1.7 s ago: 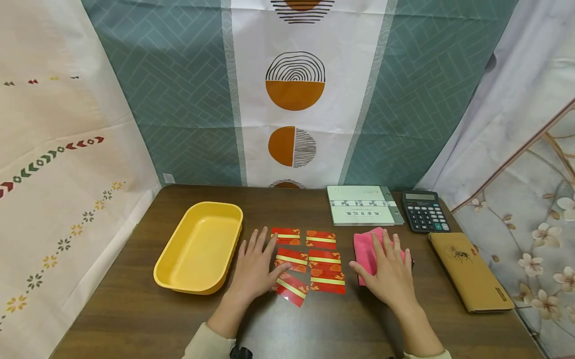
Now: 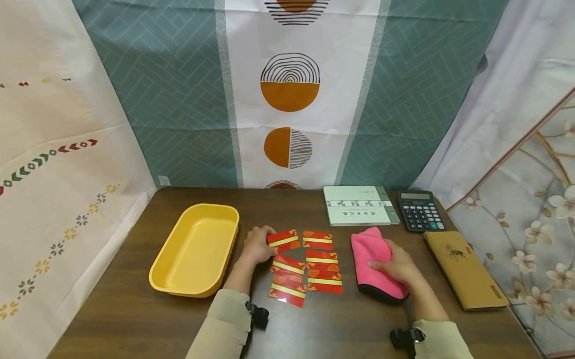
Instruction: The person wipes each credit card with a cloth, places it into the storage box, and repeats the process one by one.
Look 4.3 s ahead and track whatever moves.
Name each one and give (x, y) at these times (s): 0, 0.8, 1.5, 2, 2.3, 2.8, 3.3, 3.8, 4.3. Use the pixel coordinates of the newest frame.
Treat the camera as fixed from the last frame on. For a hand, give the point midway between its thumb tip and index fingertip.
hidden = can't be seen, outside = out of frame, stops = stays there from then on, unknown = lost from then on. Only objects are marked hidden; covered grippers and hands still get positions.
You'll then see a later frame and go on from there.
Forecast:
red credit card with gold stripe: (283, 241) (299, 227) (253, 271) (268, 271) (268, 271) (279, 251) (302, 227) (323, 235) (321, 234)
pink cleaning cloth: (378, 263) (368, 258) (355, 260) (360, 263) (360, 263) (365, 259) (356, 254) (345, 253) (345, 252)
left hand: (274, 243) (285, 228) (285, 246) (265, 272) (264, 276) (275, 242) (292, 230) (314, 238) (313, 241)
right hand: (375, 252) (361, 234) (347, 236) (351, 239) (352, 239) (359, 235) (352, 228) (334, 232) (335, 230)

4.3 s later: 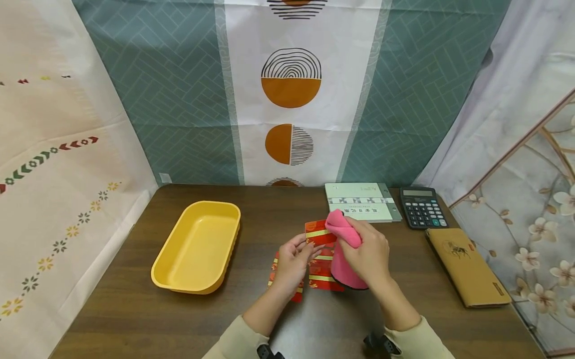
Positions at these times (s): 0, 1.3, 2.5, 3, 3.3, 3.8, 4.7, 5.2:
red credit card with gold stripe: (323, 231) (323, 233) (310, 232) (308, 232) (316, 234) (324, 231) (330, 226) (328, 227)
pink cleaning cloth: (347, 249) (336, 254) (356, 251) (351, 252) (348, 251) (339, 247) (328, 255) (331, 256)
left hand: (314, 238) (315, 238) (302, 236) (295, 232) (302, 233) (314, 233) stops
right hand: (337, 227) (322, 234) (357, 223) (350, 224) (346, 223) (325, 226) (318, 232) (320, 236)

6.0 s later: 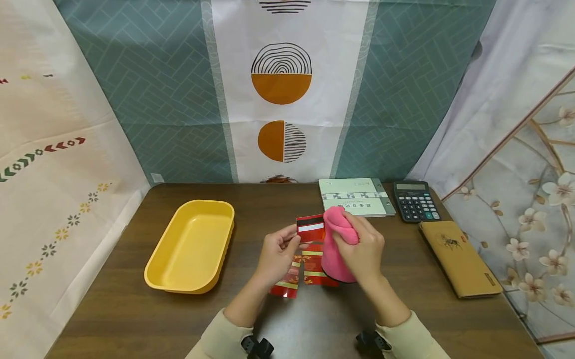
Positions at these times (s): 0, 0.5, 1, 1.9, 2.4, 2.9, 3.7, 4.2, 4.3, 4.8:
red credit card with gold stripe: (314, 227) (320, 227) (309, 229) (299, 223) (295, 231) (270, 216) (206, 205) (211, 226) (210, 229) (212, 232)
pink cleaning cloth: (340, 244) (323, 252) (352, 245) stops
left hand: (302, 232) (307, 235) (295, 232) (285, 228) (280, 224) (253, 214) (190, 208) (195, 224) (195, 228) (201, 218)
right hand: (334, 221) (317, 233) (349, 220) (351, 222) (347, 223) stops

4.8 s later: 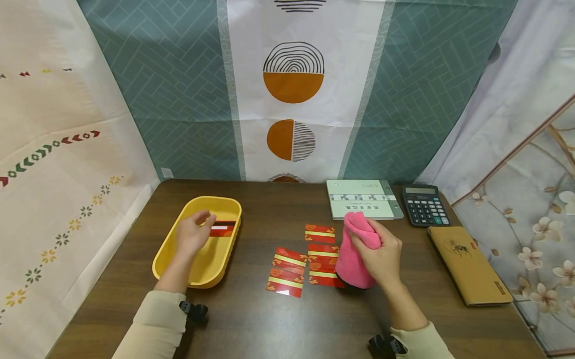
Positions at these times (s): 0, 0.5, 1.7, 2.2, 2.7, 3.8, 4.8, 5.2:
red credit card with gold stripe: (320, 233) (320, 233) (320, 233) (319, 233) (318, 234) (318, 225) (325, 224) (324, 221)
pink cleaning cloth: (358, 250) (362, 251) (368, 249) (368, 251) (369, 254) (354, 248) (335, 257) (348, 247)
left hand: (209, 214) (250, 207) (301, 225) (311, 230) (312, 232) (307, 216) (312, 220) (312, 218)
right hand: (354, 225) (361, 226) (368, 225) (367, 225) (367, 227) (348, 223) (321, 237) (341, 222)

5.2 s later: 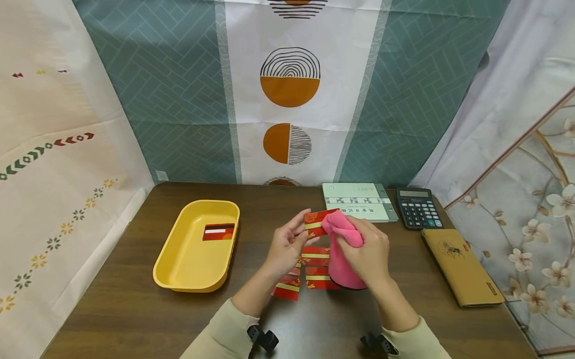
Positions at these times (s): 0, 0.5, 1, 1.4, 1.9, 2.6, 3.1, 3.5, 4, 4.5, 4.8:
pink cleaning cloth: (345, 249) (345, 247) (347, 242) (327, 255) (361, 242) (363, 244) (354, 249) (346, 251) (329, 251) (342, 251) (331, 256)
left hand: (309, 220) (311, 226) (311, 224) (311, 226) (306, 230) (301, 228) (300, 228) (302, 227) (306, 231) (301, 224) (306, 225)
right hand: (338, 225) (335, 222) (336, 217) (318, 233) (359, 215) (362, 218) (349, 223) (335, 225) (315, 230) (327, 230) (317, 234)

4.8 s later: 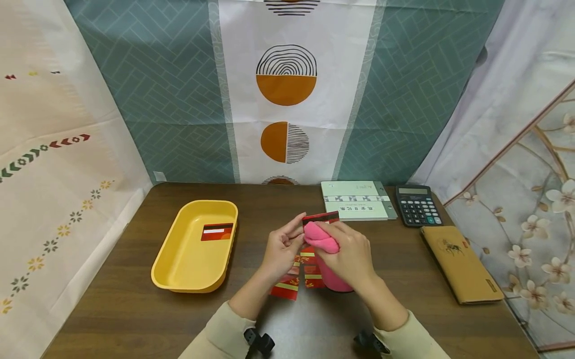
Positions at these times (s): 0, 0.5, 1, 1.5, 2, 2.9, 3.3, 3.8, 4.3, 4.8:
red credit card with gold stripe: (321, 223) (317, 229) (320, 226) (312, 231) (284, 221) (216, 200) (209, 210) (216, 229) (217, 235) (217, 235)
pink cleaning cloth: (329, 255) (333, 247) (322, 256) (352, 243) (361, 244) stops
left hand: (304, 224) (304, 227) (305, 228) (293, 225) (266, 219) (198, 205) (192, 213) (201, 229) (200, 229) (225, 217)
right hand: (314, 233) (320, 223) (308, 237) (344, 217) (357, 217) stops

